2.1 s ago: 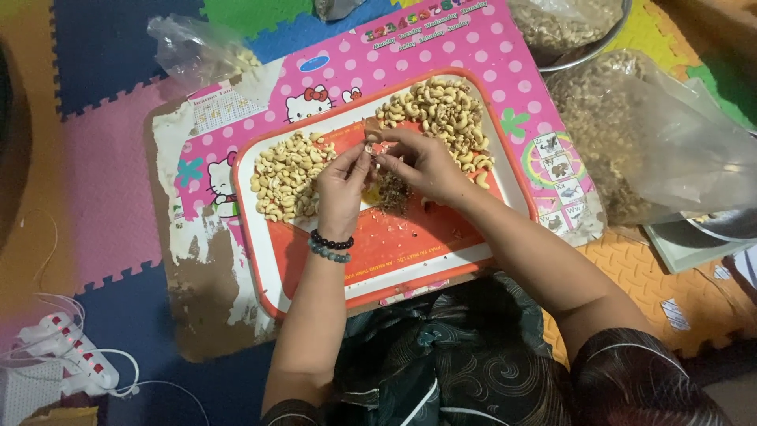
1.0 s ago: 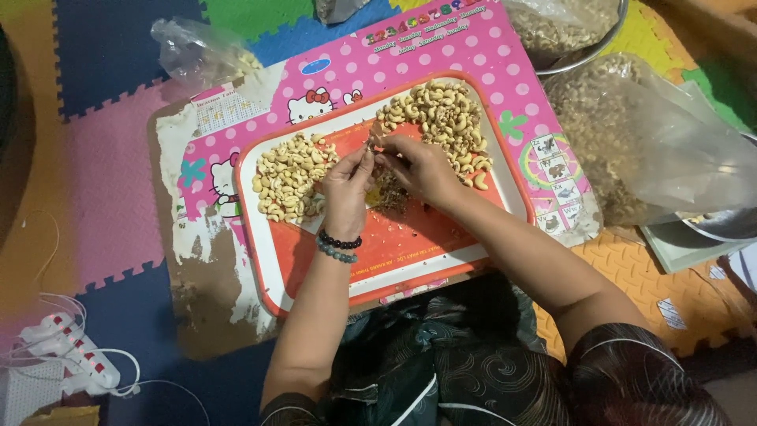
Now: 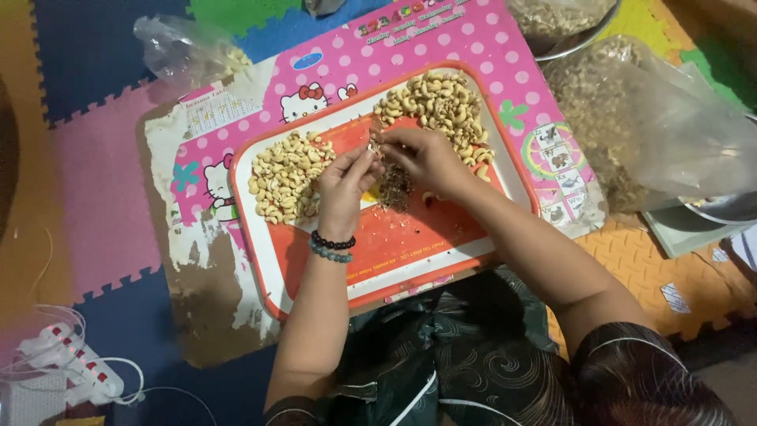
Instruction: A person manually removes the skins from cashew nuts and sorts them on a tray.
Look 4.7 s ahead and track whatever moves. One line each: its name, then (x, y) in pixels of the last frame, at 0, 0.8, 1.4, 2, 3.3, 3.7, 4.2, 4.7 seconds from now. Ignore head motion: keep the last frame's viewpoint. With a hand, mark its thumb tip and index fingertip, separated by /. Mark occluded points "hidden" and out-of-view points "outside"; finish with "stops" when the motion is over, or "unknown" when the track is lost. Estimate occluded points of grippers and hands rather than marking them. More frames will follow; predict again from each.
small dark-handled peeling knife: (393, 148) (424, 127) (435, 111) (465, 123) (455, 128) (402, 133) (404, 132) hidden
left hand: (369, 153)/(369, 147) (380, 156)/(369, 141) (431, 200)/(427, 185) (411, 177)/(412, 165) (360, 160)/(371, 150) (370, 156)/(367, 143) (364, 155)/(364, 143) (371, 158)/(369, 144)
right hand: (383, 148)/(376, 140) (399, 126)/(402, 99) (418, 112)/(417, 72) (391, 124)/(383, 115) (387, 128)/(362, 111) (376, 145)/(371, 82) (383, 153)/(370, 90) (387, 131)/(383, 74)

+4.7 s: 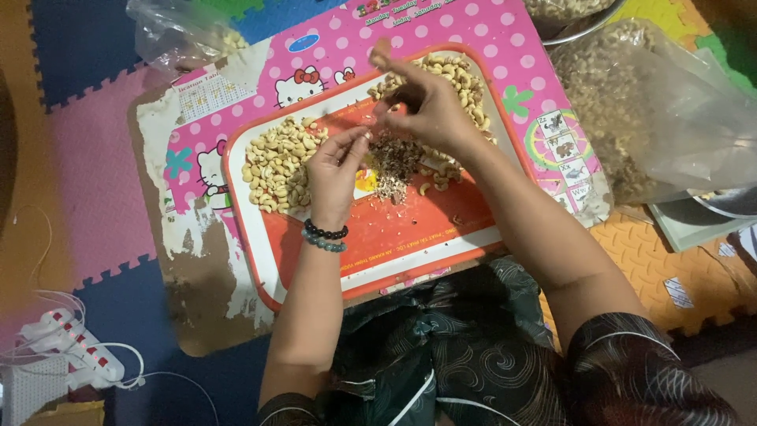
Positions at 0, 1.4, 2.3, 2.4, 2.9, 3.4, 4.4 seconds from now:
small dark-handled peeling knife: hidden (389, 130) (387, 130) (389, 133) (394, 128) (402, 119) (413, 118)
cashew nut: (368, 135) (352, 127) (363, 126) (363, 125) (369, 143) (374, 134) (369, 133)
left hand: (365, 146)/(363, 130) (347, 130)/(350, 121) (361, 136)/(355, 118) (361, 135)/(355, 117) (371, 148)/(367, 134) (375, 142)/(369, 136) (364, 141)/(363, 123)
right hand: (380, 117)/(376, 56) (378, 133)/(364, 113) (376, 138)/(367, 120) (380, 139)/(369, 122) (363, 149)/(367, 106) (368, 138)/(376, 86) (382, 136)/(389, 69)

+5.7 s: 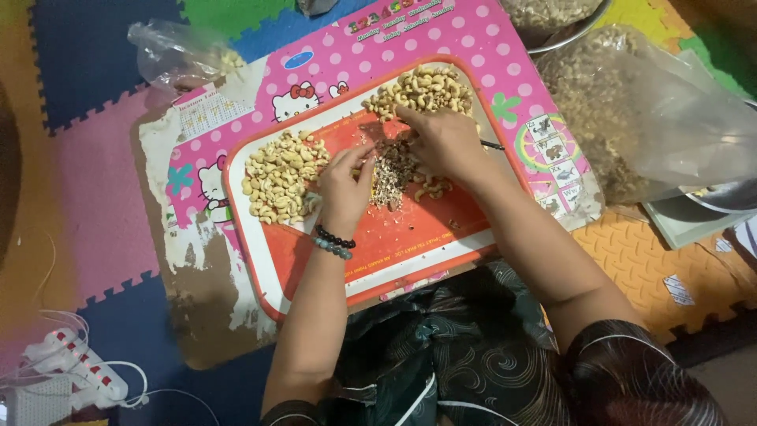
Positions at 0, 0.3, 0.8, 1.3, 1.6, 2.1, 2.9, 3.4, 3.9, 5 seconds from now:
small dark-handled peeling knife: (488, 144) (486, 145) (397, 130) (395, 132) (389, 138) (432, 101) (432, 105) (457, 86) (491, 142) (489, 147)
left hand: (372, 159)/(372, 146) (385, 159)/(383, 146) (363, 152)/(360, 135) (357, 146)/(353, 132) (362, 149)/(354, 137) (374, 153)/(363, 138) (459, 221)/(453, 198) (413, 168)/(419, 153) (383, 169)/(387, 159) (398, 170)/(393, 163)
right hand: (420, 140)/(397, 105) (406, 136)/(395, 94) (375, 136)/(378, 86) (375, 138)/(368, 120) (373, 144)/(364, 131) (424, 108)/(424, 57) (418, 117)/(420, 73) (441, 93)/(451, 47) (412, 151)/(390, 111) (414, 140)/(395, 109)

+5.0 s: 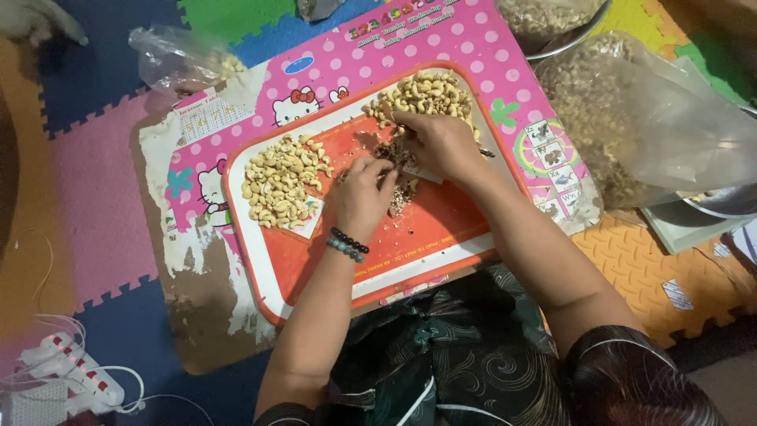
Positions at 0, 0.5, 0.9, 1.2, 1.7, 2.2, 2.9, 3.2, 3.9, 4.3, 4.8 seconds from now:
small dark-handled peeling knife: (485, 153) (405, 130) (402, 138) (404, 132) (401, 139) (397, 136) (379, 146) stops
cashew nut: hidden (376, 151) (376, 150) (376, 153) (374, 155) (367, 148) (363, 146) stops
left hand: (395, 176)/(391, 169) (370, 156)/(372, 152) (373, 157)/(372, 155) (373, 157)/(372, 156) (372, 155)/(372, 159) (364, 152)/(362, 151) (363, 153)/(355, 142) (362, 152)/(355, 144) stops
right hand: (411, 146)/(392, 116) (381, 141)/(379, 97) (370, 151)/(369, 109) (375, 150)/(376, 104) (369, 159)/(368, 103) (372, 148)/(373, 101) (372, 156)/(364, 141) (373, 152)/(366, 146) (372, 151)/(362, 137) (374, 155)/(365, 144) (373, 150)/(364, 137)

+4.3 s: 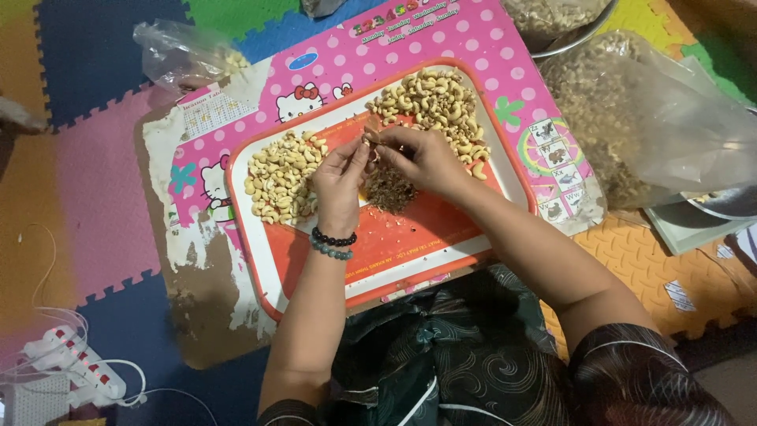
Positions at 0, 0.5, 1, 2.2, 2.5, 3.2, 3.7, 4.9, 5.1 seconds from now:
small dark-handled peeling knife: (386, 143) (384, 142) (383, 145) (380, 146) (383, 143) (384, 145) (386, 141) (408, 133) (410, 134)
cashew nut: (367, 138) (366, 138) (365, 139) (364, 139) (368, 141) (367, 143) (369, 145) (378, 150) (380, 151)
left hand: (364, 149)/(361, 141) (363, 149)/(361, 141) (367, 146)/(364, 137) (361, 146)/(360, 137) (365, 149)/(364, 141) (366, 149)/(364, 142) (366, 149)/(367, 145) (374, 155)/(375, 150) (374, 156)/(376, 153)
right hand: (381, 151)/(372, 140) (380, 146)/(371, 133) (378, 150)/(370, 141) (377, 150)/(372, 134) (377, 149)/(371, 138) (378, 150)/(371, 140) (380, 142)/(376, 138) (375, 152)/(383, 97) (373, 153)/(383, 100)

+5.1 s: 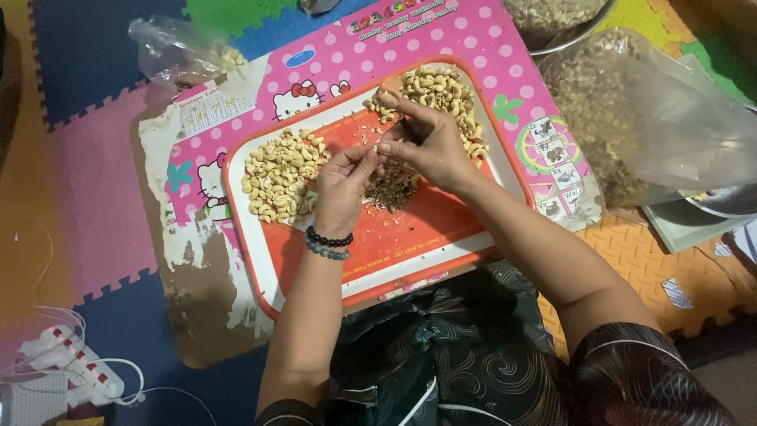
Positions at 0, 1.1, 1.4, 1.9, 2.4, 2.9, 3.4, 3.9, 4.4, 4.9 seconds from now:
small dark-handled peeling knife: (407, 130) (378, 142) (378, 143) (379, 144) (382, 153) (404, 132) (396, 135) (394, 140) (402, 134) (388, 148)
cashew nut: (376, 148) (358, 140) (359, 141) (362, 143) hidden hidden hidden hidden hidden hidden
left hand: (371, 153)/(373, 150) (353, 147)/(359, 144) (355, 146)/(363, 146) (354, 145)/(363, 147) (299, 143)/(290, 134) (380, 157)/(370, 138) (367, 152)/(364, 145) (367, 152)/(366, 149) (361, 154)/(363, 149) (357, 150)/(360, 148)
right hand: (370, 151)/(379, 96) (377, 149)/(362, 135) (377, 147)/(364, 135) (378, 148)/(368, 137) (387, 166)/(370, 140) (373, 147)/(382, 108) (367, 153)/(375, 106) (372, 148)/(373, 108) (368, 149)/(379, 98) (371, 150)/(366, 133)

